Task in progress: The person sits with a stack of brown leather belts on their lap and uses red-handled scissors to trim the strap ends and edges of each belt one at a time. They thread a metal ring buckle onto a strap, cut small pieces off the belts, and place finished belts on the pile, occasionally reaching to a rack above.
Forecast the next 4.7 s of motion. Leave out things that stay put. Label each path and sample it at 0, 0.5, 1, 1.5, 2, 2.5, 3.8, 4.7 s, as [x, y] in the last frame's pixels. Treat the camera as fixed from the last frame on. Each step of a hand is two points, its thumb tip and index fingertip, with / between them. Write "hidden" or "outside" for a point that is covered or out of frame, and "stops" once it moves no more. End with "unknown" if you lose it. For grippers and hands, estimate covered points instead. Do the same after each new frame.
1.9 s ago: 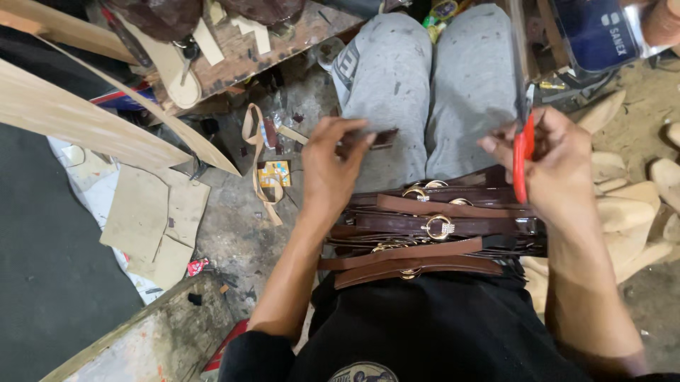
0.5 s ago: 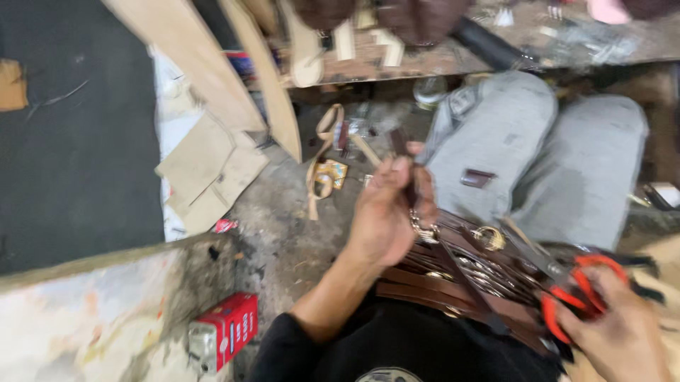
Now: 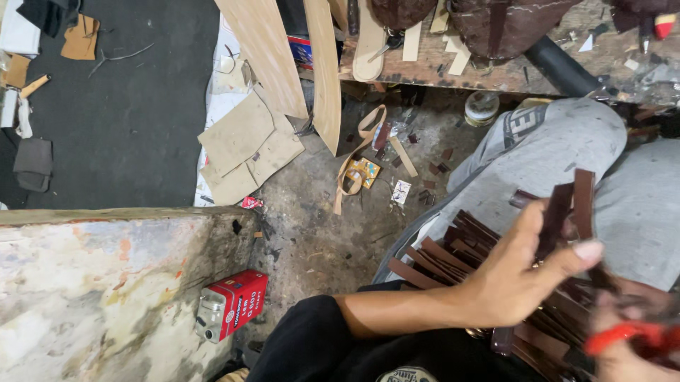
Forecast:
red-handled scissors: [627, 331] [594, 339] [605, 339] [598, 330] outside [539, 217] [565, 170] [554, 143]
pair of brown straps with gold ring buckles: [590, 271] [530, 292] [526, 294] [521, 297] [613, 221] [587, 197] [605, 201] [592, 199]
left hand: [586, 255]/[571, 213] [552, 236]/[565, 214] [541, 234]/[568, 219] [530, 230]/[560, 222] [545, 184]/[556, 162] [516, 174]/[526, 160] [530, 186]/[539, 176] [506, 168]/[521, 158]
right hand: [567, 278]/[627, 266] [538, 320]/[589, 320] [543, 321]/[579, 330] [531, 327]/[578, 324] outside [524, 239]/[560, 230] [549, 201]/[575, 190] [542, 174]/[562, 160]

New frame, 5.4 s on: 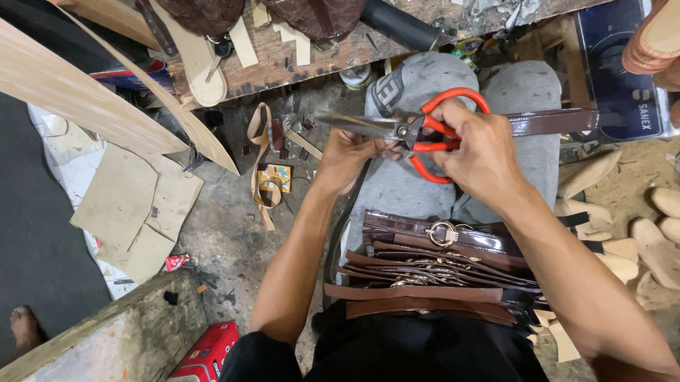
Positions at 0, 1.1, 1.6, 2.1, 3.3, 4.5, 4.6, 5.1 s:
red-handled scissors: [409, 129] [483, 241] [429, 222] [437, 223] [523, 150] hidden hidden [599, 187]
pair of brown straps with gold ring buckles: [478, 126] [481, 132] [499, 147] [502, 150] hidden hidden hidden hidden
small brown leather offcut: hidden hidden hidden hidden [375, 135] [433, 122] [435, 122] [441, 140]
left hand: [394, 136]/[400, 124] [402, 148]/[401, 136] [418, 169]/[413, 160] [421, 171]/[419, 162] [366, 139]/[365, 130] [428, 130]/[425, 122] [428, 129]/[426, 120] [434, 142]/[432, 128]
right hand: [431, 153]/[434, 123] [489, 242]/[456, 279] [431, 224]/[404, 255] [445, 218]/[420, 261] [549, 167]/[560, 136] unknown

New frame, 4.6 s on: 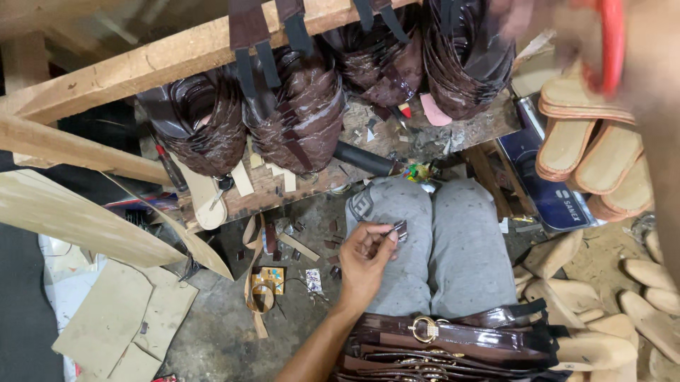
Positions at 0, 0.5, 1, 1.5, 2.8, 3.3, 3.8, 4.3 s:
red-handled scissors: hidden [530, 280] [526, 307] [453, 346] [495, 302] [499, 295] [459, 283] [451, 284]
brown strap with gold ring buckle: [424, 329] [424, 329] [424, 329] [423, 339] [443, 287] [476, 297] [450, 289] [444, 290]
brown strap with gold ring buckle: hidden hidden hidden hidden hidden [475, 312] [451, 304] [445, 303]
small brown leather offcut: [398, 230] [403, 247] stops
left hand: [394, 237]/[391, 229] [398, 249]/[394, 239] [380, 260]/[382, 250] [378, 344]/[372, 322] [410, 373]/[407, 362] [370, 307]/[374, 290] [367, 291]/[376, 283] [369, 290]/[377, 282]

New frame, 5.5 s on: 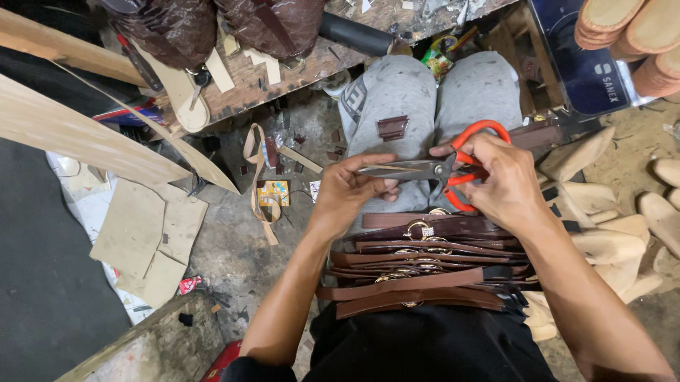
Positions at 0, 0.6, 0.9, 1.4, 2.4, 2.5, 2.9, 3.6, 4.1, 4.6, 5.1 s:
red-handled scissors: [443, 170] [452, 171] [444, 170] [503, 126] [500, 148] [524, 135] [444, 168] [458, 27] outside outside outside
brown strap with gold ring buckle: [457, 157] [461, 155] [458, 152] [460, 148] [457, 151] [456, 149] [456, 151] [439, 150] [438, 148] [458, 156] [427, 214]
brown strap with gold ring buckle: hidden hidden hidden [458, 151] [454, 154] [454, 152] [447, 152] [437, 154] [436, 151] [456, 159] [413, 231]
left hand: [390, 181]/[393, 160] [384, 185]/[394, 163] [386, 183]/[394, 162] [383, 177]/[385, 163] [380, 173]/[381, 161] [380, 173]/[381, 161] [384, 178]/[386, 166] [367, 172]/[367, 163] [369, 171]/[368, 163] [395, 199]/[390, 189] [394, 203]/[409, 176]
right hand: [460, 181]/[462, 159] [468, 174]/[457, 153] [464, 177]/[456, 155] [496, 153]/[504, 131] [503, 161]/[511, 141] [513, 152]/[524, 137] [460, 181]/[469, 161] [467, 64]/[484, 29] outside [450, 197]/[432, 194] [452, 243]/[436, 223]

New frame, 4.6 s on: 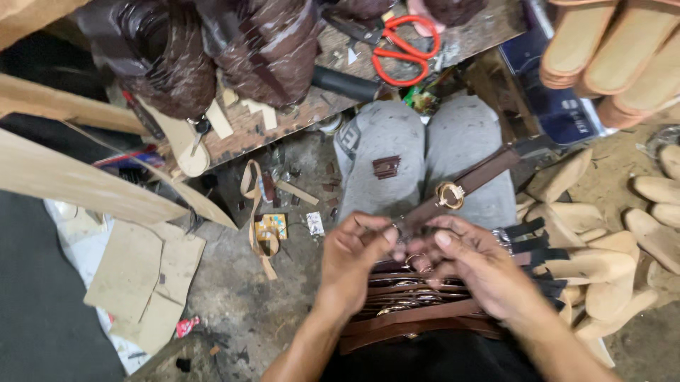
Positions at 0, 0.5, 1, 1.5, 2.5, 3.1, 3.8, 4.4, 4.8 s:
brown strap with gold ring buckle: [449, 195] [425, 252] [425, 234] [431, 214] [450, 213] [475, 222] [449, 224] [490, 232] [434, 240]
brown strap with gold ring buckle: [447, 198] [414, 271] [352, 259] [367, 284] [351, 269] [370, 263] [423, 233] [428, 232] [432, 244]
left hand: [394, 238]/[389, 228] [394, 245]/[406, 218] [314, 216]/[326, 215] [367, 224]/[378, 233] [335, 210]/[340, 227] [347, 203]/[359, 212] [401, 230]/[405, 187] [378, 207]/[406, 185] [405, 212]/[411, 190]
right hand: [445, 234]/[428, 231] [451, 278]/[434, 258] [474, 247]/[466, 237] [461, 236]/[453, 226] [476, 229]/[472, 214] [479, 245]/[481, 208] [457, 248]/[461, 206] [492, 248]/[500, 227] [443, 258]/[447, 237]

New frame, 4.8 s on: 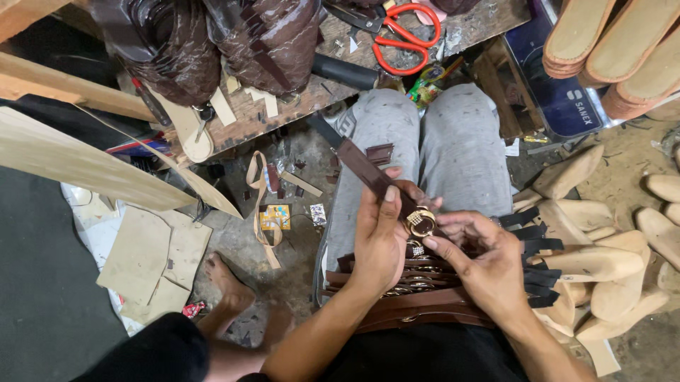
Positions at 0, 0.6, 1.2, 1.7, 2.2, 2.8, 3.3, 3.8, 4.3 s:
brown strap with gold ring buckle: [421, 222] [421, 224] [376, 201] [377, 201] [459, 249] [379, 199] [350, 208] [343, 206] [340, 215]
brown strap with gold ring buckle: [419, 225] [419, 228] [379, 203] [379, 203] [459, 254] [381, 201] [352, 210] [345, 208] [343, 217]
small brown leather offcut: [379, 151] [379, 151] [379, 151] [379, 151] [379, 151] [379, 151] [379, 151] [379, 146] [395, 145]
left hand: [392, 192]/[399, 171] [395, 196]/[406, 177] [336, 183]/[340, 164] [339, 183]/[348, 163] [443, 273]/[444, 233] [353, 155]/[377, 143] [319, 165]/[337, 156] [326, 160]/[347, 147] [325, 175]/[341, 164]
right hand: [431, 240]/[436, 220] [431, 241]/[437, 223] [435, 233]/[433, 212] [447, 223]/[440, 213] [509, 277]/[475, 247] [392, 223]/[393, 222] [384, 224]/[385, 228] [377, 160]/[379, 139] [399, 149]/[399, 142]

